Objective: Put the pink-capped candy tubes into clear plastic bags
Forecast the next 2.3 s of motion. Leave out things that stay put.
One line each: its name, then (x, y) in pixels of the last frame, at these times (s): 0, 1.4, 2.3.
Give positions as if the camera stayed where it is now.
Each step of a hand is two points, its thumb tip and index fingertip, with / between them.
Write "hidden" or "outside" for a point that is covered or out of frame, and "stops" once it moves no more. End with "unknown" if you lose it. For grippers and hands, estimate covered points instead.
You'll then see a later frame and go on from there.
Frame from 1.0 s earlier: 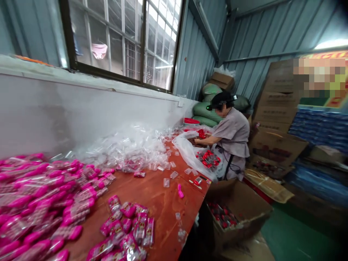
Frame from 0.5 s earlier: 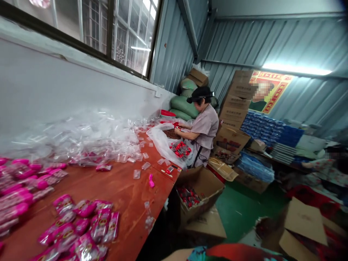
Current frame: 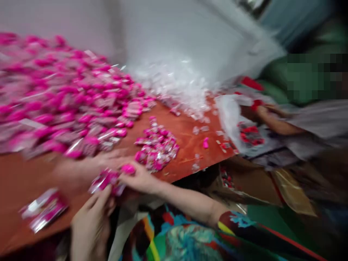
pink-capped candy tube: (128, 170) (125, 196) (125, 193)
pink printed plastic sleeve: hidden (110, 191) (117, 193)
right hand: (111, 180)/(111, 171) (122, 191)/(118, 183) (120, 197)/(121, 187)

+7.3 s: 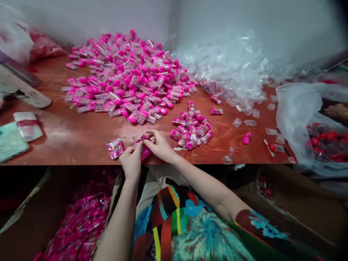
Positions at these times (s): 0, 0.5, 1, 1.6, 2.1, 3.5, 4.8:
pink-capped candy tube: hidden hidden hidden hidden hidden (157, 138) (164, 145)
pink printed plastic sleeve: hidden hidden hidden (146, 128) (143, 131) (141, 137) (150, 142)
left hand: (141, 142)/(141, 153) (147, 139)/(144, 149) (147, 135)/(138, 127) (148, 134)/(148, 136) (150, 129)/(148, 133) (138, 134)/(137, 142) (146, 136)/(147, 146)
right hand: (145, 140)/(144, 133) (151, 137)/(139, 132) (157, 130)/(151, 130) (150, 132)/(150, 134) (150, 128)/(151, 134) (156, 138)/(157, 139) (164, 139)/(162, 137)

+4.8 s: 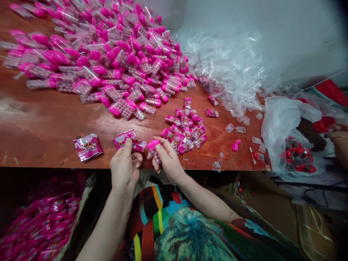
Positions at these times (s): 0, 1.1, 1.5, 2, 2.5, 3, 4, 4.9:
pink-capped candy tube: (154, 150) (150, 150) (150, 151) (149, 153) (148, 154) (148, 153) (173, 135) hidden
pink printed plastic sleeve: (137, 145) (140, 142) (139, 143) (139, 144) (139, 146) (145, 150) (171, 134) hidden
left hand: (133, 137)/(132, 149) (148, 144)/(150, 154) (147, 144)/(146, 162) (149, 149)/(150, 156) (147, 149)/(149, 160) (152, 154)/(151, 167) (153, 153)/(146, 144) unknown
right hand: (156, 144)/(153, 140) (153, 152)/(153, 141) (155, 151)/(149, 143) (153, 152)/(148, 144) (150, 160)/(149, 145) (153, 159)/(149, 147) (178, 142)/(176, 132) (131, 146)/(126, 137)

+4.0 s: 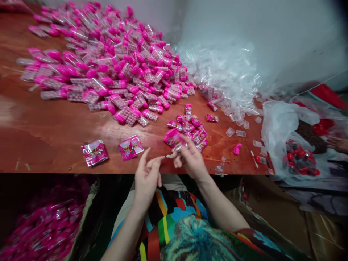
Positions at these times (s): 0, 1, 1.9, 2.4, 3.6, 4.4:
pink-capped candy tube: hidden hidden hidden hidden (151, 152) (151, 161)
pink printed plastic sleeve: hidden (131, 150) (143, 157) (129, 135) (127, 149) (134, 153)
right hand: (181, 146)/(178, 136) (136, 151)/(132, 142) (146, 156)/(148, 158) (135, 130)/(135, 137) (147, 157)/(148, 145) (144, 170)/(146, 150)

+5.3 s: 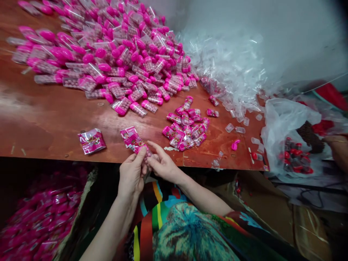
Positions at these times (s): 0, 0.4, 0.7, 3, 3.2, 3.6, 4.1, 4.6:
pink printed plastic sleeve: (138, 146) (139, 147) (147, 150) hidden hidden hidden hidden hidden
pink printed plastic sleeve: hidden hidden hidden (131, 151) (132, 154) (135, 152) (139, 145) (130, 144)
left hand: (149, 147)/(147, 158) (149, 148)/(150, 161) (156, 154)/(155, 165) (132, 160)/(126, 164) (132, 161)/(124, 150) (137, 164)/(140, 155) unknown
right hand: (146, 159)/(147, 142) (150, 160)/(148, 145) (150, 161)/(149, 145) (135, 157)/(133, 146) (139, 160)/(137, 148) (144, 157)/(141, 146) (142, 148)/(141, 136) (136, 144)/(127, 137)

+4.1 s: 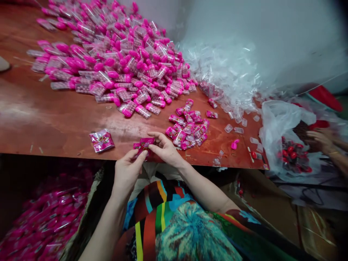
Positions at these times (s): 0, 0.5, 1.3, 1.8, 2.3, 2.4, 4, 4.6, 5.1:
pink-capped candy tube: hidden hidden hidden (152, 126) (155, 141) (153, 143) (155, 145) (170, 136) hidden
pink printed plastic sleeve: (146, 144) (138, 142) (136, 127) (134, 131) (141, 135) (141, 135) (150, 140) (169, 133) hidden
right hand: (148, 146)/(147, 135) (143, 142)/(135, 135) (152, 106)/(153, 107) (153, 128)/(153, 123) (156, 142)/(156, 139) (155, 144)/(155, 139) (158, 149)/(156, 137) (176, 139)/(173, 131) (145, 115)/(145, 111)

